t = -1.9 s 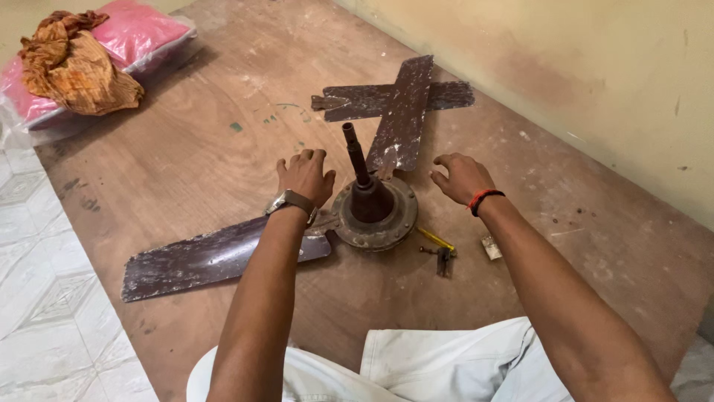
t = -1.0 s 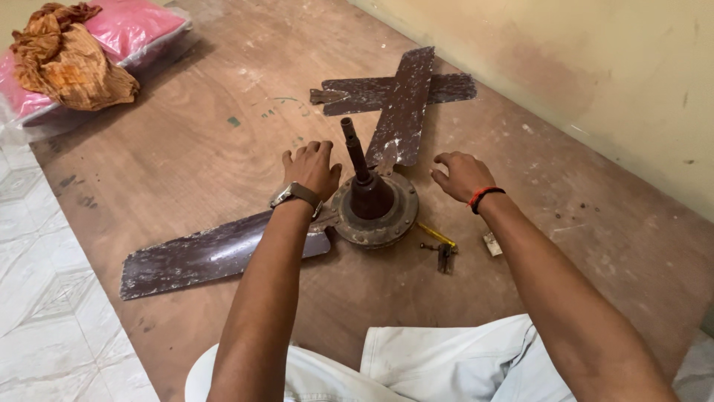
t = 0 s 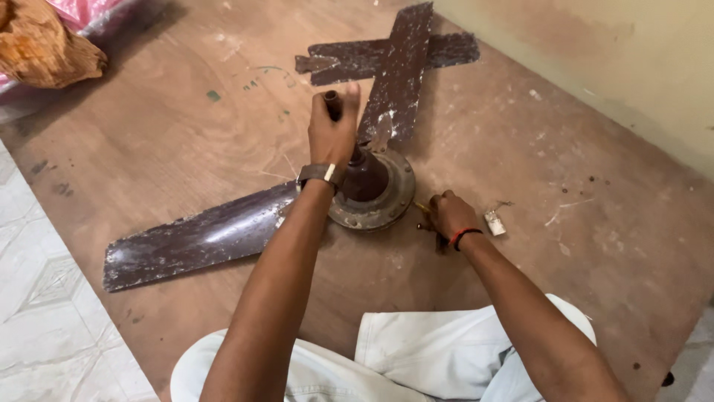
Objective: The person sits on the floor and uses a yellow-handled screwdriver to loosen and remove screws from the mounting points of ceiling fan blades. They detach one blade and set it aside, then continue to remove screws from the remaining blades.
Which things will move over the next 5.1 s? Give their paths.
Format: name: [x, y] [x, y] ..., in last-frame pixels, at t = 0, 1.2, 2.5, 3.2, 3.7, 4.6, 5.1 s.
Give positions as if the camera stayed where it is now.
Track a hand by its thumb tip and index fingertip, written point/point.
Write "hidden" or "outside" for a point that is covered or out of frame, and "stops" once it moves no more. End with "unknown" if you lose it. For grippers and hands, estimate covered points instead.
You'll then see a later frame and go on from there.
brown ceiling fan with two attached blades: [369, 185] [382, 196] [376, 195] [380, 193] [387, 189] [388, 187] [392, 184]
yellow-handled screwdriver: [424, 209] [433, 168] [414, 153] [419, 165] [424, 167] [431, 169] [431, 173]
left hand: [353, 89]/[344, 110] [389, 116]/[393, 141] [392, 117]/[390, 143] [397, 119]/[393, 146] [395, 118]/[391, 146] stops
right hand: [429, 212]/[433, 207] [440, 171]/[442, 164] [411, 176]/[411, 165] [421, 170]/[419, 142] [424, 176]/[423, 151] [428, 170]/[430, 157] [424, 174]/[423, 157]

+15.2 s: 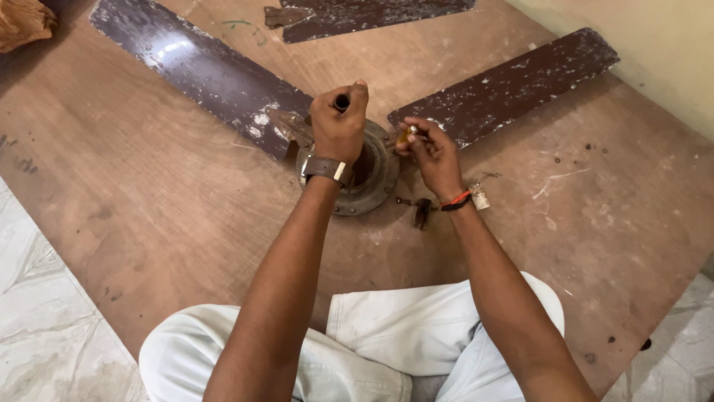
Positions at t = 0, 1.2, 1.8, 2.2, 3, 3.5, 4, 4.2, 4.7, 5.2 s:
yellow-handled screwdriver: [405, 136] [403, 140] [405, 139] [405, 139] [403, 138] [409, 140] [444, 128] [415, 150] [402, 157] [402, 158]
right hand: [411, 138]/[408, 122] [408, 139]/[405, 123] [410, 138]/[414, 119] [414, 138]/[411, 121] [412, 139]/[408, 124] [408, 141]/[417, 123] [442, 122]/[437, 108] [401, 150]/[408, 142] [403, 161]/[395, 145] [402, 163]/[396, 147]

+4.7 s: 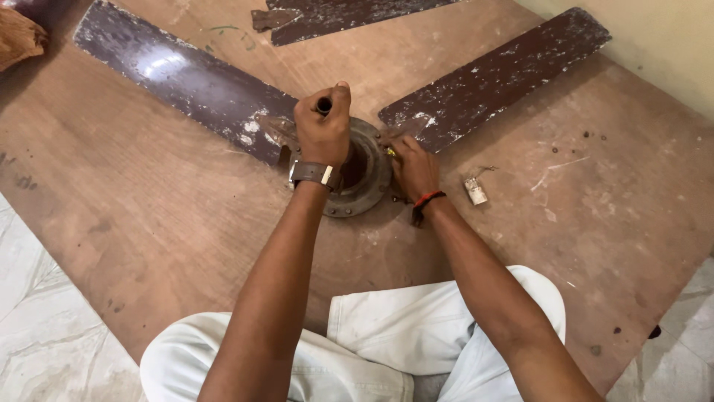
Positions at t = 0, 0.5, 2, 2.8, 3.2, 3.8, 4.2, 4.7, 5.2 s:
yellow-handled screwdriver: [392, 153] [391, 153] [422, 188] [428, 154] [407, 128] [399, 132] [391, 140] stops
left hand: [341, 81]/[337, 116] [341, 87]/[334, 120] [337, 83]/[331, 121] [340, 87]/[334, 125] [344, 87]/[339, 125] [351, 89]/[341, 122] stops
right hand: [393, 157]/[384, 141] [392, 159]/[385, 143] [428, 194]/[424, 190] [420, 134]/[409, 134] [416, 127]/[418, 112] [406, 130]/[407, 114] [395, 132]/[396, 112] [396, 135]/[387, 119] [390, 133]/[387, 117]

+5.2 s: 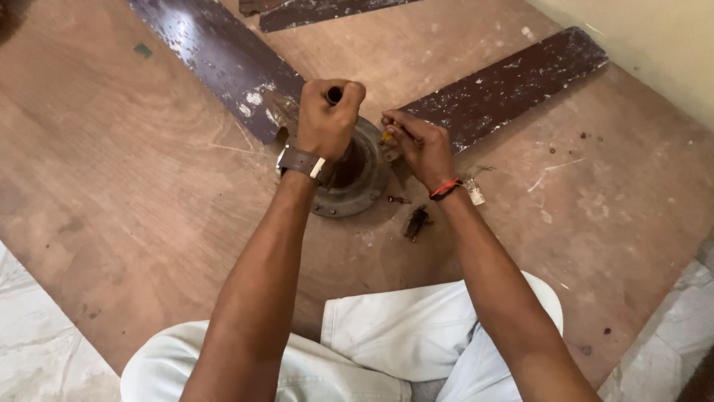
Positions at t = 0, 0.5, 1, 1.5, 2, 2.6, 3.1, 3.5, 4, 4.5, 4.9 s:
right hand: [390, 128]/[387, 110] [389, 131]/[381, 114] [395, 123]/[397, 100] [398, 121]/[396, 104] [394, 121]/[388, 113] [395, 118]/[394, 108] stops

